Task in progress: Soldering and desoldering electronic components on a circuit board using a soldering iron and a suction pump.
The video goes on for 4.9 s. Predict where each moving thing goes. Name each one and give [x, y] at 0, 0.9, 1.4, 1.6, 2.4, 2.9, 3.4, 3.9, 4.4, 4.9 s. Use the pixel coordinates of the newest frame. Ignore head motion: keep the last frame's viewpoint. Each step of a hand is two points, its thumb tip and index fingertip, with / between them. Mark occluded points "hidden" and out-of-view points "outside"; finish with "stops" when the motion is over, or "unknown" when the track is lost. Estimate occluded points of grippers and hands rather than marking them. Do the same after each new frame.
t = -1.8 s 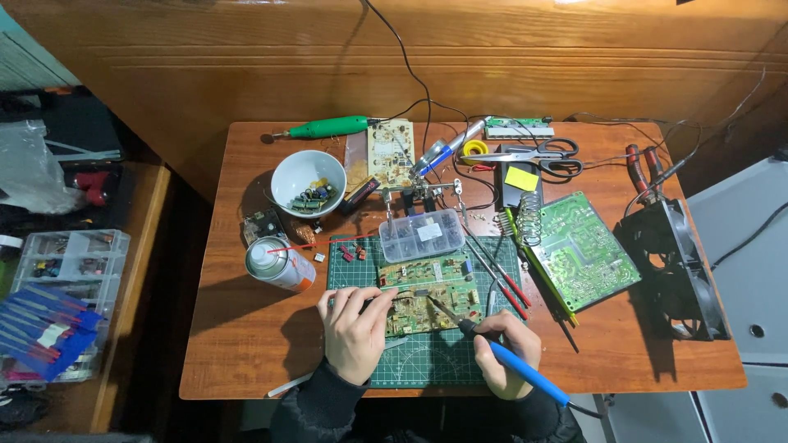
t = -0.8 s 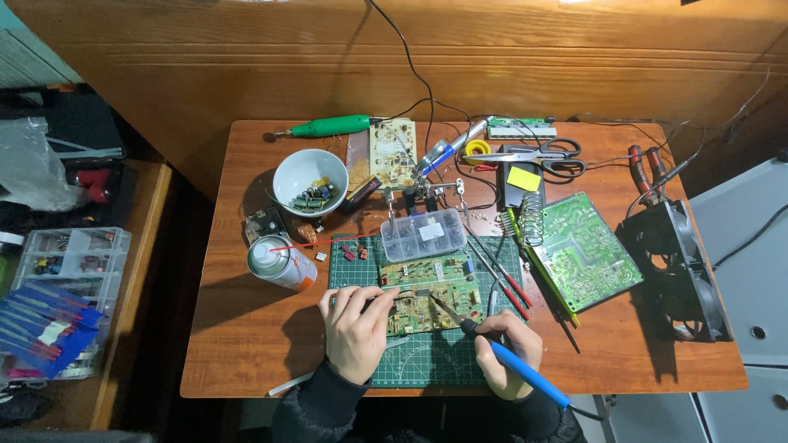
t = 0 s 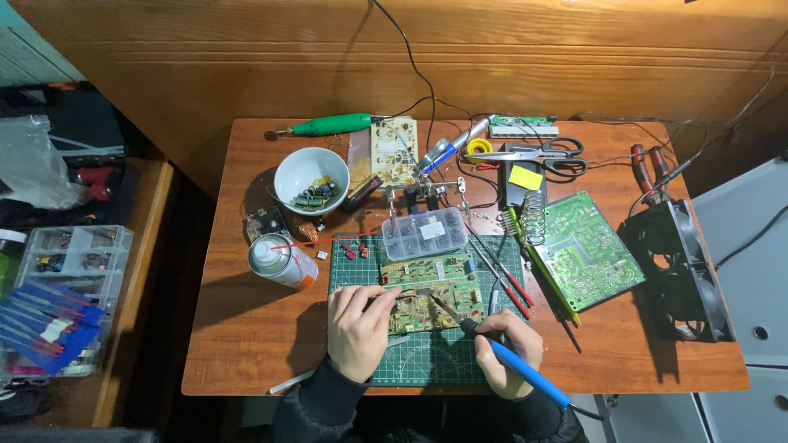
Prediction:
black curved tweezers: [376, 295] [376, 295] [375, 295] [375, 295] [382, 294] [385, 306] stops

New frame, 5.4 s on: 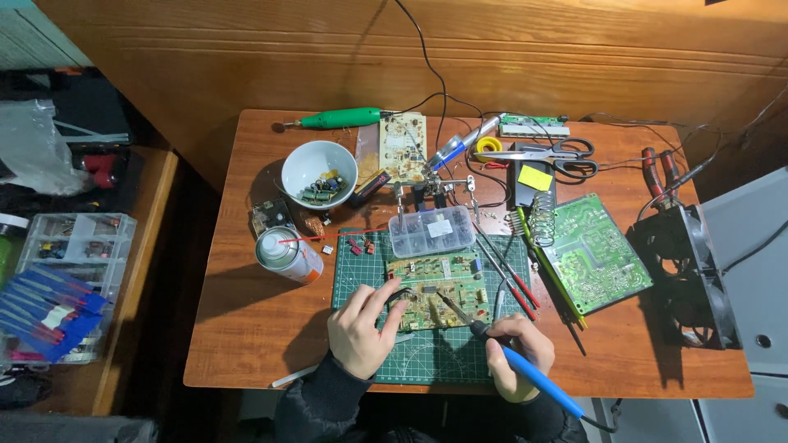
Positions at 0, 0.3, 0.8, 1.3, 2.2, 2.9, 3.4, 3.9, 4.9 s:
blue soldering iron: [511, 356] [501, 353] [504, 352] [513, 335] [507, 341] [504, 339] [511, 342] stops
left hand: [404, 300]/[398, 280] [403, 301]/[398, 279] [403, 301]/[399, 280] [408, 309]/[402, 299] [402, 302]/[402, 293] stops
right hand: [488, 340]/[488, 336] [479, 339]/[478, 335] [482, 337]/[483, 331] [502, 326]/[498, 313] [487, 325]/[483, 322] [486, 324]/[482, 322] [493, 324]/[489, 324] stops

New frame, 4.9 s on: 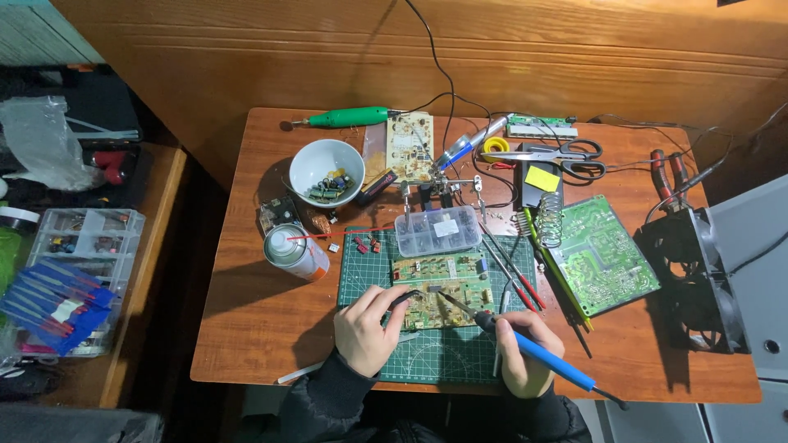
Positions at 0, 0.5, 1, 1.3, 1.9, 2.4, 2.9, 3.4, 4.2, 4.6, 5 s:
right hand: [502, 322]/[496, 324] [499, 325]/[494, 326] [489, 328]/[487, 325] [486, 325]/[484, 323] [511, 330]/[500, 322] [501, 322]/[508, 311] [503, 315]/[497, 311] [496, 319]/[492, 315] stops

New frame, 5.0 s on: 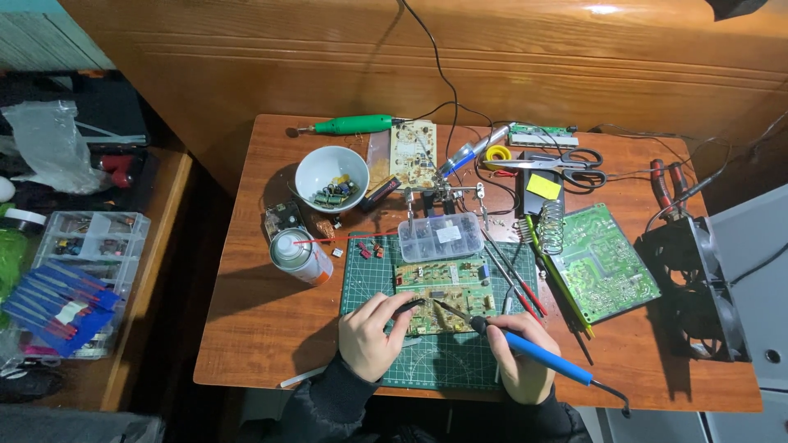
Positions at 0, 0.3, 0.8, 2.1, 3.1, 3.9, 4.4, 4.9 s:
blue soldering iron: [512, 341] [512, 339] [512, 340] [511, 340] [523, 345] [541, 349] [547, 344] [554, 345]
black curved tweezers: [401, 308] [402, 307] [402, 308] [401, 309] [402, 311] [395, 309] [409, 337] [420, 344]
left hand: [411, 307]/[413, 296] [411, 308]/[413, 296] [411, 308]/[413, 297] [412, 307]/[413, 297] [408, 310]/[413, 298] [408, 310]/[403, 300] [426, 335]/[417, 327] [428, 337]/[425, 329]
right hand: [492, 327]/[489, 322] [491, 326]/[489, 322] [493, 325]/[491, 321] [493, 327]/[491, 320] [507, 328]/[500, 328] [536, 330]/[525, 330] [536, 322]/[523, 328] [540, 324]/[529, 330]

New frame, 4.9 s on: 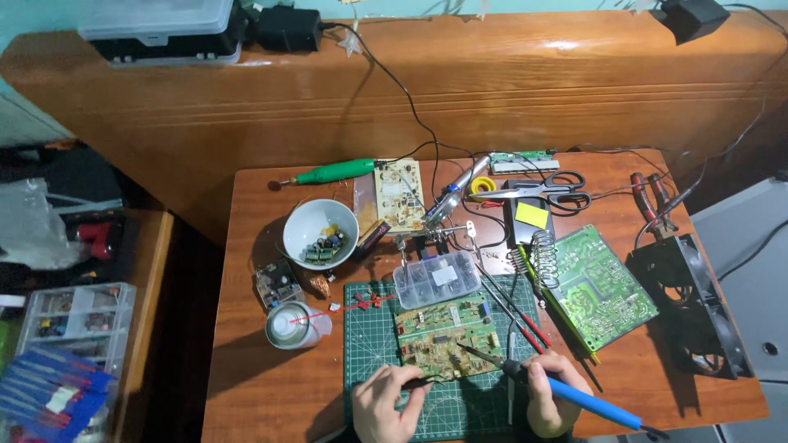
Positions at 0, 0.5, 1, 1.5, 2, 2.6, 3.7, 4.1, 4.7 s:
blue soldering iron: [549, 385] [548, 392] [554, 391] [548, 384] [529, 374] [530, 377] [544, 382] [545, 380] [540, 389]
black curved tweezers: [412, 384] [405, 354] [427, 372] [436, 375] [435, 376] [434, 377] [437, 373] [438, 371] [404, 360]
left hand: [421, 376]/[418, 368] [415, 353]/[413, 342] [450, 365]/[438, 338] [454, 363]/[443, 324] [456, 364]/[439, 325] [457, 364]/[440, 329] [450, 362]/[445, 322] [448, 364]/[451, 321] [422, 348]/[415, 316]
right hand: [535, 363]/[524, 369] [538, 366]/[526, 372] [544, 365]/[534, 368] [533, 359]/[523, 364] [512, 354]/[506, 354] [511, 355]/[506, 360] [530, 357]/[522, 362] [534, 358]/[525, 358] [526, 367]/[517, 373]

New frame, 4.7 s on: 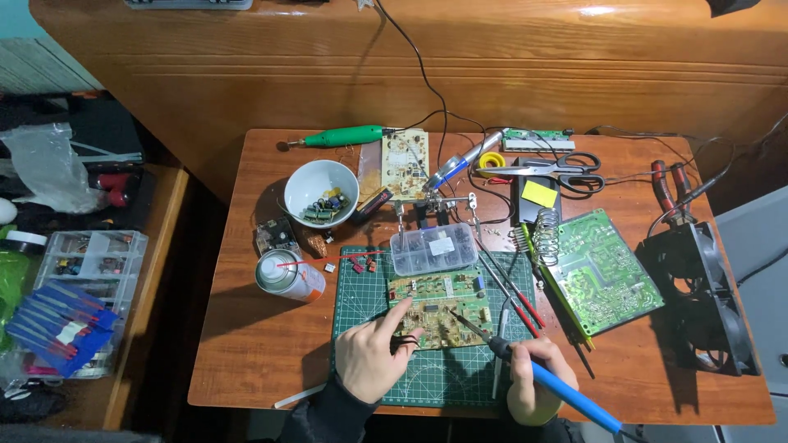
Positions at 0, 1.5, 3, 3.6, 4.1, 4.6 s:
blue soldering iron: [534, 369] [534, 375] [498, 371] stops
black curved tweezers: [398, 341] [383, 330] [380, 340] stops
left hand: [416, 329]/[409, 298] [392, 313]/[395, 300] [397, 323]/[401, 305] stops
right hand: [520, 347]/[512, 353] [523, 354]/[514, 355] [474, 358]/[474, 353] stops

